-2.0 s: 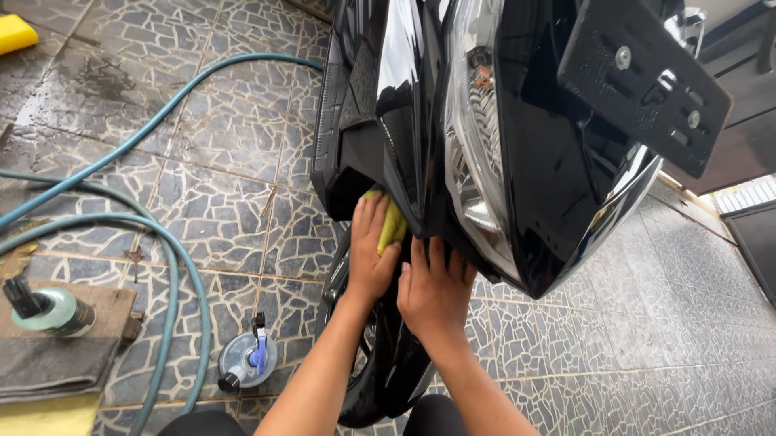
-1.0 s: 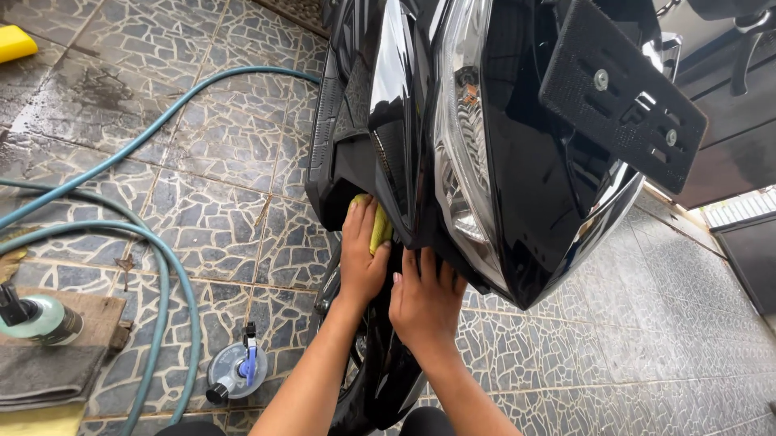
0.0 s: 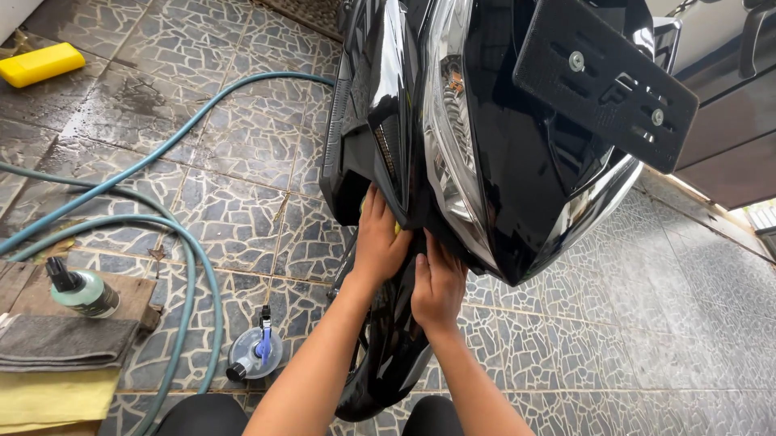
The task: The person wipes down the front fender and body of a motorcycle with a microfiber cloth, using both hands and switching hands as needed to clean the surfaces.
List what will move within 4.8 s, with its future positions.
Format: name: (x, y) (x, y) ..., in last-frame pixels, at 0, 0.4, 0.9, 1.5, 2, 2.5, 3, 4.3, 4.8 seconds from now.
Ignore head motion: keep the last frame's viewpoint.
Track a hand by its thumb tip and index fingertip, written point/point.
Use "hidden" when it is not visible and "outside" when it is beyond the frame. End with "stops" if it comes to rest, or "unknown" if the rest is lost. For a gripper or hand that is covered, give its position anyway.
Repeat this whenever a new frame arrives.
olive-yellow folded microfiber cloth: (378, 216) (387, 305) (401, 297) (423, 337) (423, 370) (449, 315) (440, 345) (434, 349) (419, 374)
left hand: (408, 224)/(400, 184) (403, 339)/(390, 287) (411, 328)/(406, 275) (452, 361)/(453, 322) (419, 426)/(431, 388) (448, 360)/(456, 315) (439, 392)/(448, 355) (428, 389)/(443, 355) (415, 420)/(428, 386)
right hand: (422, 258)/(424, 230) (425, 261)/(425, 236) (432, 345)/(434, 310) (457, 406)/(467, 362) (419, 426)/(435, 389) (441, 361)/(448, 321) (428, 389)/(440, 349) (424, 391)/(440, 349) (409, 423)/(424, 376)

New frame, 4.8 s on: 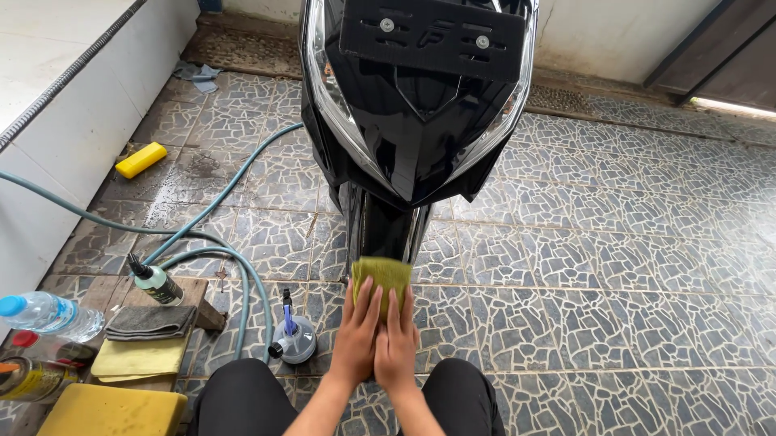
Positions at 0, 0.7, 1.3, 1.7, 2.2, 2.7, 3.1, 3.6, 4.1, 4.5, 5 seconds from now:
olive-yellow folded microfiber cloth: (381, 286) (384, 257) (376, 216) (378, 248) (382, 237) (384, 272) (379, 302) (383, 304) (393, 281) (390, 302) (402, 265)
left hand: (384, 321)/(383, 290) (384, 290)/(385, 256) (374, 243)/(375, 204) (378, 282)/(378, 246) (381, 255)/(380, 223) (387, 294)/(385, 264) (378, 324)/(377, 295) (360, 321)/(378, 297) (383, 267)/(392, 250) (392, 253)/(401, 231) (387, 257)/(402, 231)
right hand: (384, 327)/(388, 289) (384, 300)/(393, 260) (375, 244)/(386, 207) (378, 280)/(388, 244) (387, 254)/(397, 225) (390, 294)/(403, 265) (382, 325)/(398, 296) (353, 335)/(379, 298) (374, 290)/(401, 262) (374, 312)/(403, 287) (394, 278)/(416, 248)

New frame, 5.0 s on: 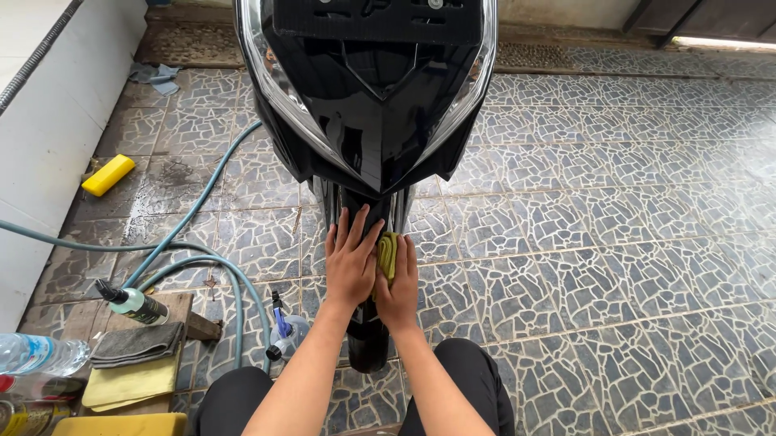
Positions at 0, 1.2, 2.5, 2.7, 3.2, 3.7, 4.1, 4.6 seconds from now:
olive-yellow folded microfiber cloth: (388, 257) (381, 296) (378, 315) (386, 276) (377, 321) (387, 283) (381, 300) (377, 313)
right hand: (381, 271)/(399, 238) (375, 303)/(395, 277) (369, 323)/(391, 296) (377, 283)/(398, 258) (366, 330)/(390, 303) (377, 289)/(399, 261) (372, 307)/(394, 281) (366, 320)/(390, 295)

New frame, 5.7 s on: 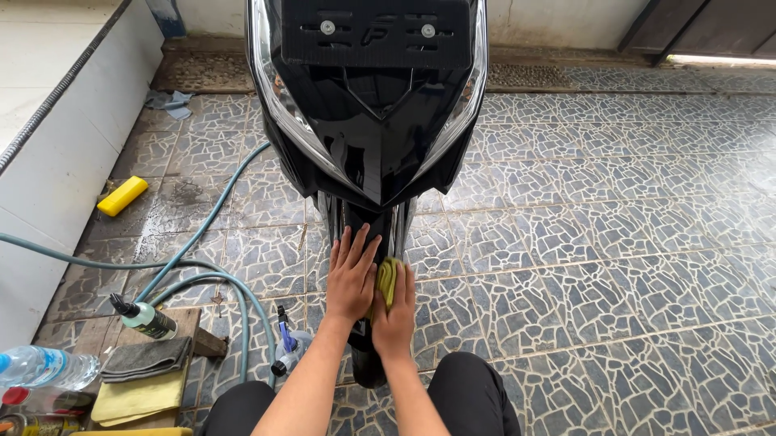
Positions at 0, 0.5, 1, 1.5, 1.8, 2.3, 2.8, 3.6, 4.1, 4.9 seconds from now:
olive-yellow folded microfiber cloth: (387, 282) (390, 282) (381, 307) (381, 302) (401, 255) (398, 236) (400, 232) (405, 218) (407, 212) (405, 210)
left hand: (372, 265)/(379, 237) (374, 264)/(382, 238) (372, 265)/(378, 238) (372, 265)/(378, 239) (373, 264)/(381, 237) (374, 266)/(382, 239) (384, 240)/(391, 203) (382, 239)/(395, 211) stops
right hand: (377, 292)/(397, 266) (380, 286)/(401, 262) (372, 316)/(392, 289) (370, 313)/(391, 285) (391, 260)/(408, 239) (389, 240)/(406, 218) (392, 238)/(407, 217) (395, 222)/(409, 201) (393, 215)/(408, 193) (395, 212)/(409, 184)

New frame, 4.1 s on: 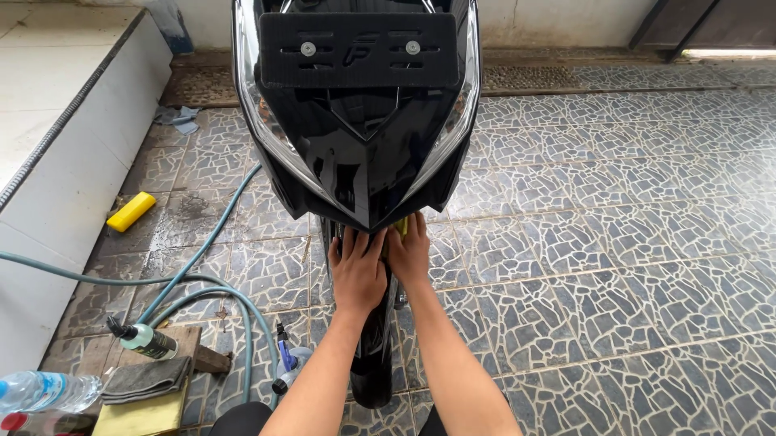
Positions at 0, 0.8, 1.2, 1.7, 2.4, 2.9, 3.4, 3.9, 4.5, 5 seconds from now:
olive-yellow folded microfiber cloth: (403, 225) (401, 223) (388, 263) (396, 236) (401, 247) (393, 263) (381, 315) (388, 291) (389, 282) (382, 317)
left hand: (374, 258)/(387, 227) (371, 255)/(383, 229) (369, 254)/(384, 227) (368, 255)/(383, 225) (378, 260)/(388, 232) (375, 262)/(385, 239) stops
right hand: (388, 228)/(404, 205) (390, 225)/(405, 197) (382, 271)/(399, 244) (387, 240)/(404, 214) (390, 253)/(408, 232) (381, 266)/(400, 243) (368, 325)/(391, 300) (377, 300)/(397, 274) (380, 289)/(399, 263) (373, 326)/(392, 300)

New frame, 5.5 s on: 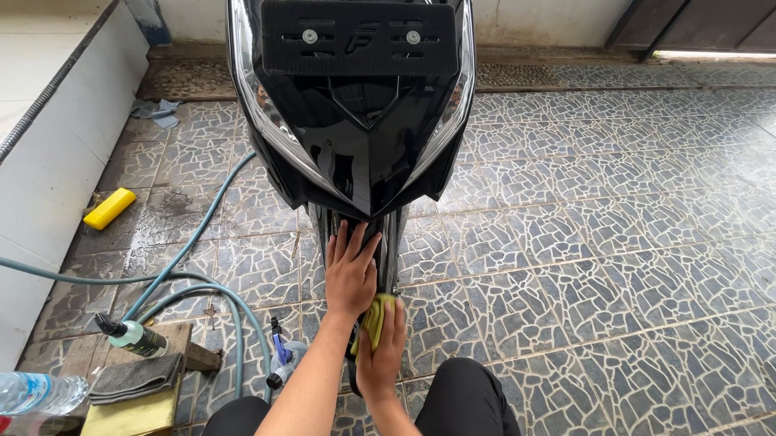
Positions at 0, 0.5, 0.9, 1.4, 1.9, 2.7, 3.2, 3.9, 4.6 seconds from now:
olive-yellow folded microfiber cloth: (377, 321) (385, 271) (377, 316) (382, 297) (385, 265) (389, 260) (385, 289) (387, 283) (400, 233)
left hand: (368, 261)/(379, 236) (368, 259)/(380, 236) (368, 261)/(378, 237) (368, 263)/(378, 239) (368, 261)/(381, 237) (368, 264)/(379, 239) (369, 261)/(380, 238) (372, 262)/(383, 237) (403, 227)/(399, 216)
right hand: (364, 330)/(386, 306) (378, 278)/(394, 251) (368, 325)/(387, 298) (371, 306)/(390, 280) (377, 271)/(394, 245) (381, 270)/(398, 244) (376, 296)/(394, 271) (378, 290)/(397, 262) (394, 237)/(405, 212)

